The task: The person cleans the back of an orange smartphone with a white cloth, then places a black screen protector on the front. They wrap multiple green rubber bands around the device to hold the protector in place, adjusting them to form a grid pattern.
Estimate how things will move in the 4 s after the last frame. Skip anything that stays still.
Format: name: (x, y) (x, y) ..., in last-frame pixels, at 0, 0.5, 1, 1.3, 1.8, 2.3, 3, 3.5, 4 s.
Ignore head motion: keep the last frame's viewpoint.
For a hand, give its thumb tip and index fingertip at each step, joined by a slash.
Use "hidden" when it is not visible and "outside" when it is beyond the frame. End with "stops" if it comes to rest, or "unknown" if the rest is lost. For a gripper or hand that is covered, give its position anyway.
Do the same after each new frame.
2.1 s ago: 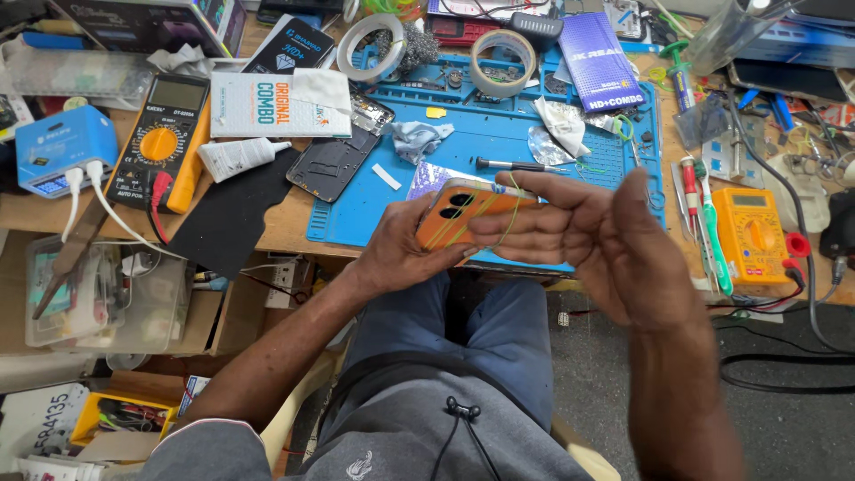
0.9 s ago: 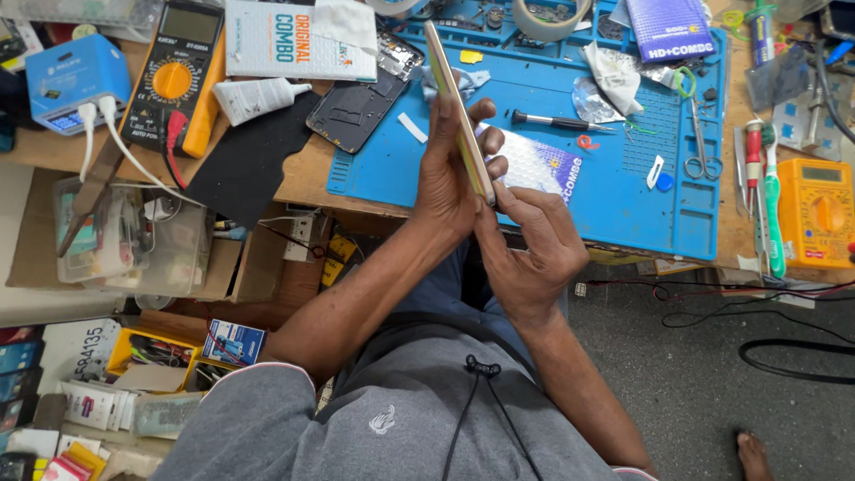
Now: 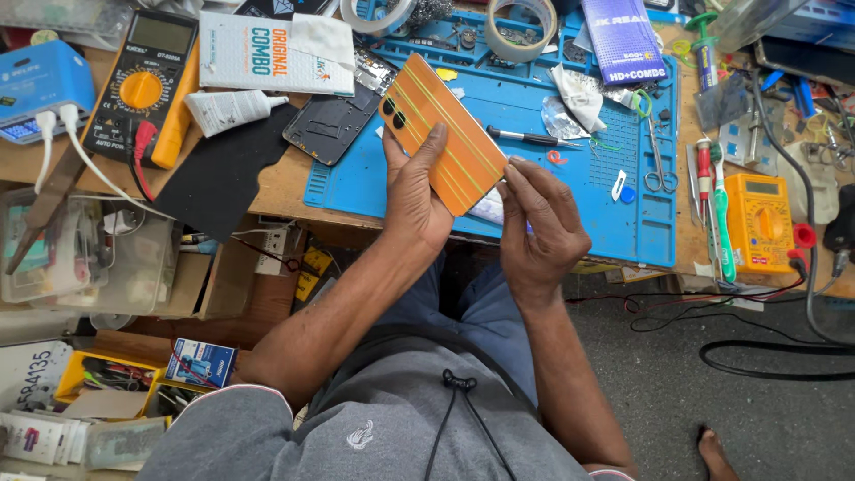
orange smartphone: (444, 134) (433, 121) (437, 128) (436, 128) (429, 133) (483, 169) (421, 154) (412, 137) (501, 228)
green rubber band: (452, 127) (442, 113) (444, 120) (443, 120) (438, 128) (492, 180) (433, 154) (463, 189) (494, 226)
red rubber band: (556, 158) (556, 158) (556, 158) (556, 158) (556, 158) (556, 158) (556, 158) (619, 151) (565, 171)
left hand: (440, 129)/(409, 105) (405, 122)/(394, 97) (400, 134)/(403, 99) (403, 137)/(402, 102) (381, 128)/(437, 92) (453, 180)/(467, 133) (378, 154)/(436, 124) (398, 136)/(417, 104) (501, 169)/(550, 168)
right hand: (502, 183)/(510, 167) (493, 196)/(508, 181) (483, 198)/(499, 182) (488, 197)/(514, 172) (509, 203)/(521, 186) (503, 106)/(511, 68) (640, 114)/(639, 96) (621, 166)/(618, 161) (574, 183)/(572, 180)

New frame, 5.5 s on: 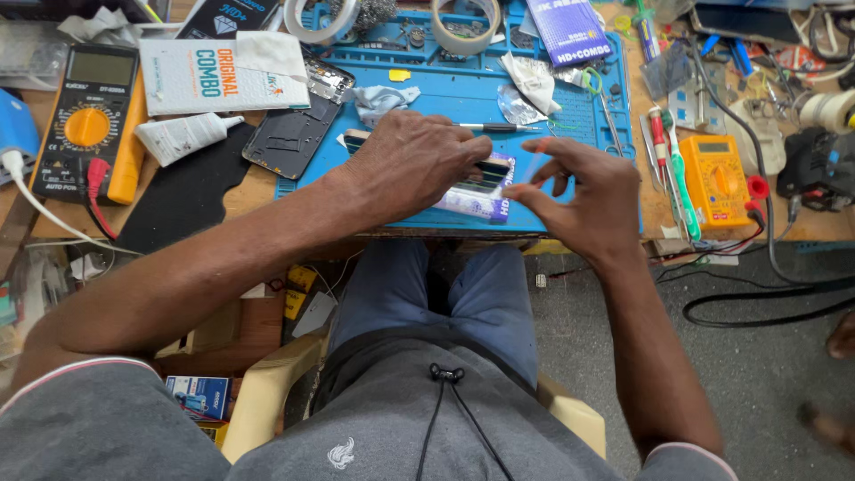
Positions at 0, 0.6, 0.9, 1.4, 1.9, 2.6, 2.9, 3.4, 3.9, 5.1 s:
orange smartphone: (430, 160) (432, 148) (442, 173) (428, 174) (388, 146) (413, 186) (359, 131) (400, 182) (359, 155) (439, 198)
green rubber band: hidden (464, 156) (444, 177) (428, 191) (392, 160) (418, 203) (365, 150) (365, 163) (364, 176) (441, 211)
red rubber band: hidden (489, 148) (488, 150) (465, 142) (528, 220) (466, 229) (458, 226) (464, 238) (447, 220) (474, 165)
left hand: (480, 171)/(471, 158) (474, 142)/(491, 106) (474, 140)/(468, 120) (479, 163)/(466, 156) (405, 123)/(399, 110) (461, 204)/(455, 184) (402, 136)/(398, 109) (453, 230)/(448, 195) (409, 170)/(411, 136) (482, 185)/(484, 163)
right hand: (505, 191)/(527, 149) (495, 204)/(509, 198) (507, 193)/(496, 200) (485, 187)/(475, 195) (676, 321)/(632, 314) (476, 338)/(460, 273) (500, 373)/(495, 331) (635, 217)/(498, 187) (473, 326)/(470, 284) (512, 206)/(520, 176)

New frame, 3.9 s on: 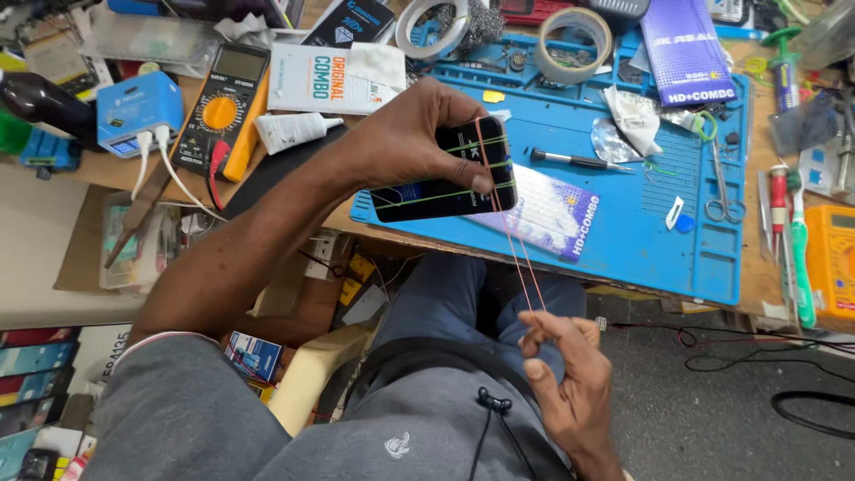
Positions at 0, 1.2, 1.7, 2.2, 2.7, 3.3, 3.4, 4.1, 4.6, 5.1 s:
orange smartphone: (442, 171) (510, 225) (515, 231) (540, 221) (508, 240) (470, 143) (434, 132) (354, 245) (344, 218) (466, 131)
green rubber band: (442, 191) (511, 238) (520, 240) (544, 221) (508, 240) (469, 147) (434, 135) (353, 245) (342, 218) (467, 134)
red rubber band: (514, 247) (556, 198) (557, 181) (543, 151) (491, 176) (401, 180) (384, 196) (361, 245) (346, 277) (406, 197)
green rubber band: (704, 126) (704, 126) (704, 126) (704, 126) (720, 115) (730, 109) (667, 92) hidden hidden (595, 54)
green rubber band: hidden hidden hidden hidden hidden hidden hidden hidden outside (596, 134)
left hand: (488, 193)/(495, 160) (559, 220)/(564, 198) (556, 196)/(571, 151) (500, 157)/(518, 120) (489, 152)/(511, 158) (408, 166)/(410, 130) (387, 183)/(389, 133) (338, 258)/(345, 213) (327, 223)/(343, 184) (449, 121)/(467, 112)
right hand: (520, 360)/(526, 317) (587, 247)/(602, 218) (593, 217)/(622, 180) (575, 224)/(577, 188) (546, 239)/(544, 200) (708, 115)/(723, 113) (682, 99)/(690, 87) outside outside (620, 129)/(621, 121)

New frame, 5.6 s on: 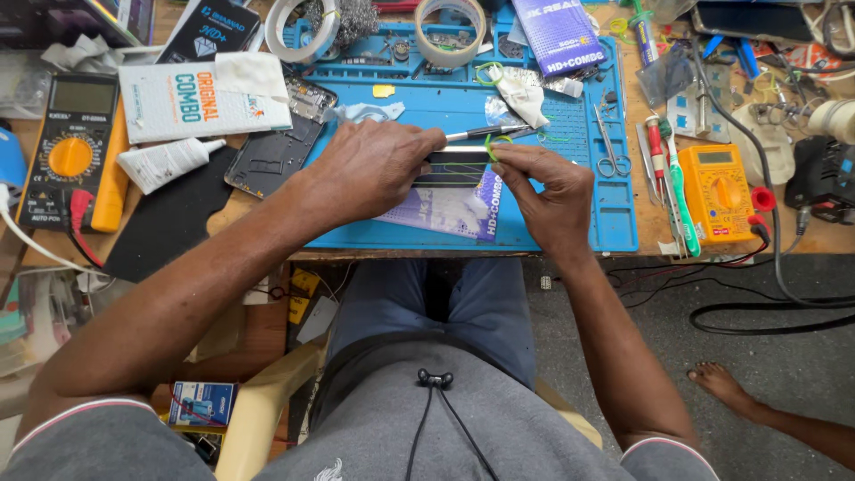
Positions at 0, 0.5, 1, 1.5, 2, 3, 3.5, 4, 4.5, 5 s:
orange smartphone: (421, 167) (400, 165) (409, 169) (411, 178) (330, 142) (415, 183) (408, 210) (350, 136) (386, 187) (407, 177)
green rubber band: (391, 156) (402, 165) (412, 173) (413, 196) (336, 153) (386, 205) (409, 229) (359, 153) (384, 174) (412, 198)
red rubber band: (332, 187) (330, 156) (349, 221) (353, 223) (288, 212) hidden hidden (308, 205) (304, 155) (377, 227)
green rubber band: (496, 147) (478, 153) (456, 147) (458, 147) (486, 253) (482, 230) (453, 232) (472, 249) (483, 223) (487, 251)
left hand: (419, 164)/(425, 154) (441, 154)/(463, 131) (428, 131)/(430, 112) (449, 160)/(446, 132) (349, 111)/(353, 94) (425, 190)/(414, 163) (449, 226)/(438, 198) (369, 119)/(364, 103) (443, 226)/(452, 183) (426, 181)/(410, 162)
right hand: (496, 168)/(495, 151) (494, 167)/(490, 152) (479, 189)/(473, 183) (478, 183)/(466, 195) (582, 336)/(563, 338) (641, 247)/(539, 211) (453, 345)/(450, 268) (585, 298)/(544, 322) (538, 270)/(514, 148) (627, 275)/(566, 255)

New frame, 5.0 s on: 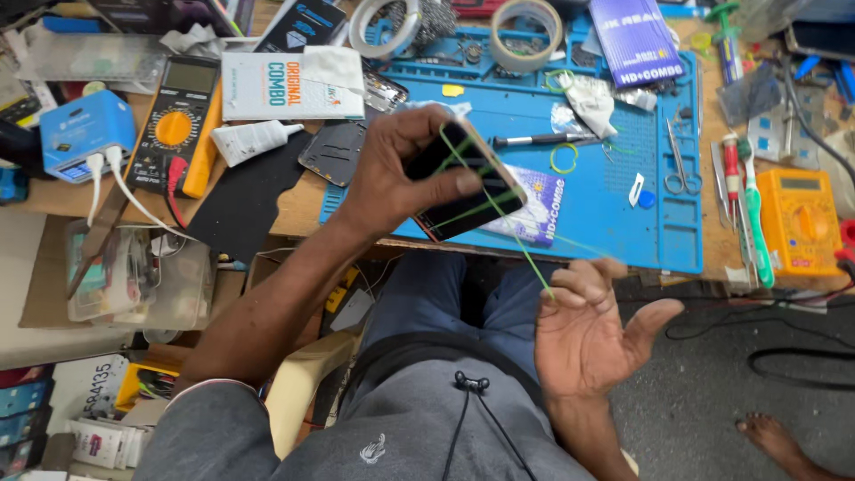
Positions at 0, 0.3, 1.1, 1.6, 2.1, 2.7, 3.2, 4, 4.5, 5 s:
orange smartphone: (464, 182) (425, 197) (432, 167) (400, 191) (456, 207) (473, 209) (492, 220) (431, 174) (478, 181) (488, 184)
green rubber band: (466, 203) (458, 200) (437, 190) (449, 205) (460, 218) (473, 212) (496, 220) (434, 174) (502, 184) hidden
red rubber band: (427, 227) (351, 165) (388, 223) (337, 167) (399, 267) (452, 279) (494, 293) (434, 252) hidden hidden
green rubber band: (534, 265) (530, 224) (507, 259) (475, 220) (495, 180) (489, 156) (486, 154) (429, 104) (535, 185) (537, 190)
yellow-green rubber band: (562, 158) (562, 158) (562, 158) (562, 158) (562, 158) (562, 158) (562, 158) (573, 156) (573, 151) (603, 144)
left hand: (483, 188)/(469, 167) (483, 236)/(500, 207) (457, 170)/(456, 141) (475, 231)/(457, 198) (489, 183)/(496, 148) (478, 165)/(477, 110) (432, 172)/(457, 122) (416, 154)/(418, 127) (489, 181)/(500, 157) (489, 186)/(498, 167)
right hand: (683, 308)/(617, 278) (665, 274)/(516, 214) (636, 331)/(579, 319) (508, 286)/(476, 220) (514, 219)/(527, 211) (519, 204)/(549, 156) (516, 217)/(522, 173) (568, 166)/(573, 160) (599, 155)/(597, 150) (630, 135)/(617, 135)

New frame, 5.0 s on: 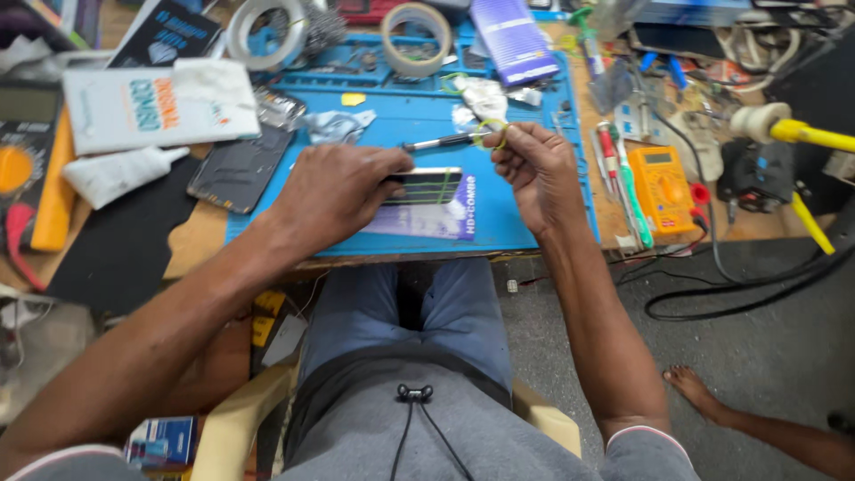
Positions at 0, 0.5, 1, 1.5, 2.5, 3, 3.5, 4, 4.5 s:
orange smartphone: (398, 186) (386, 183) (362, 213) (270, 258) (274, 252) (346, 207) (379, 169) (387, 164) (380, 148)
green rubber band: hidden hidden hidden hidden hidden (362, 203) (402, 171) (409, 166) (401, 151)
green rubber band: (445, 186) (439, 183) (382, 207) (309, 238) (365, 208) (391, 194) (431, 161) (436, 165) (432, 143)
bunch of green rubber bands: hidden hidden hidden hidden outside (460, 142) (460, 142) hidden hidden
green rubber band: hidden hidden hidden hidden hidden (483, 124) (512, 115) (437, 132) (459, 130)
left hand: (400, 187)/(406, 169) (397, 189)/(400, 169) (352, 221)/(356, 197) (260, 273)/(253, 242) (261, 271)/(253, 246) (341, 209)/(338, 186) (382, 171)/(383, 150) (393, 169)/(404, 121) (384, 150)/(402, 120)
right hand: (516, 126)/(505, 128) (508, 128)/(503, 130) outside outside outside (492, 132)/(494, 125) (512, 126)/(509, 120) (448, 153)/(436, 138) (466, 138)/(467, 132)

